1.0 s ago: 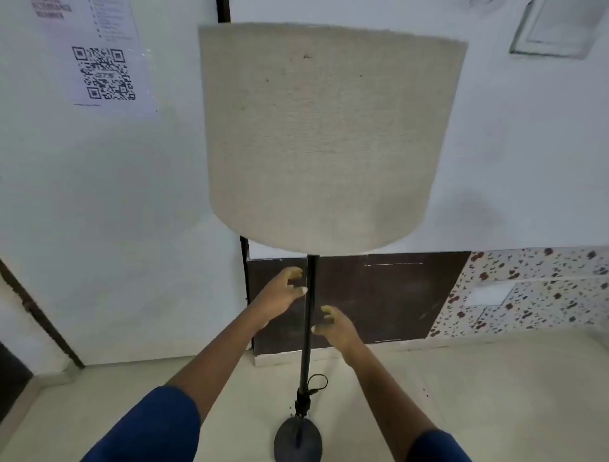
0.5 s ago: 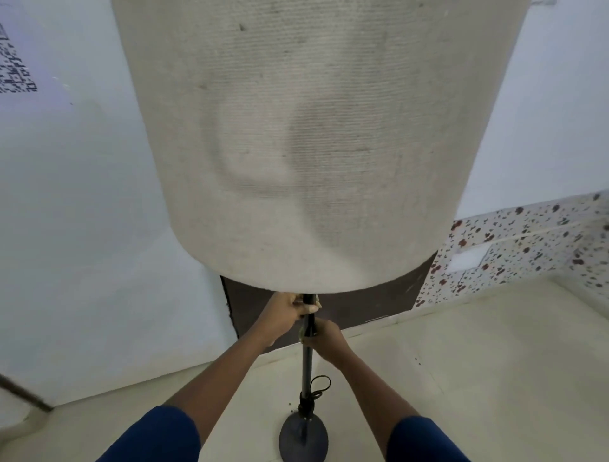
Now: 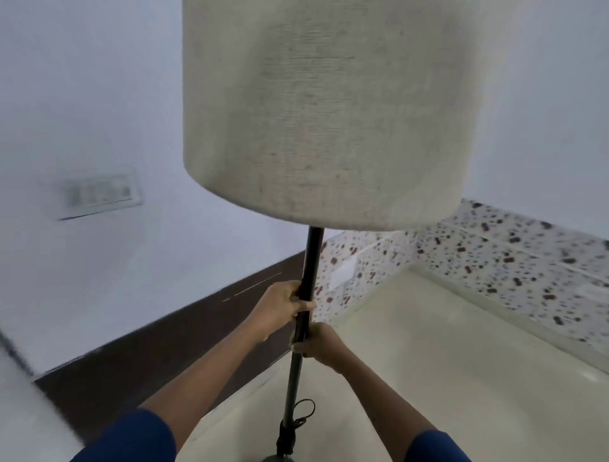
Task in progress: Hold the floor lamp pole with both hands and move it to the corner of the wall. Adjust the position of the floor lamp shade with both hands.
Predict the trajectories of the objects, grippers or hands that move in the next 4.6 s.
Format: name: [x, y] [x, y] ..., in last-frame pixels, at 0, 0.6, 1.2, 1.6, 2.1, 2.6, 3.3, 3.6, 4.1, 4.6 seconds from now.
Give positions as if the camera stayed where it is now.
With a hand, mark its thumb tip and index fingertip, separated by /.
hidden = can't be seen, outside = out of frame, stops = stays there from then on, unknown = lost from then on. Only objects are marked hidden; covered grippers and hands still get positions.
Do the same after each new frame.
floor lamp with beige shade and black pole: [328, 119] [478, 90] [511, 89] [490, 102] [474, 115] stops
left hand: [314, 305]/[316, 299] [458, 218]/[457, 214] [485, 180]/[487, 177] [478, 167]/[477, 166] [462, 166]/[461, 166] [460, 168]/[461, 167] [461, 165]/[457, 164] [457, 155]/[455, 154] [452, 121]/[447, 119] [458, 113]/[452, 112]
right hand: [293, 348]/[292, 345] [439, 251]/[437, 247] [470, 205]/[468, 202] [465, 189]/[465, 185] [451, 184]/[450, 185] [450, 187]/[450, 184] [458, 178]/[457, 176] [474, 165]/[473, 161] [499, 130]/[504, 127] [495, 125]/[504, 120]

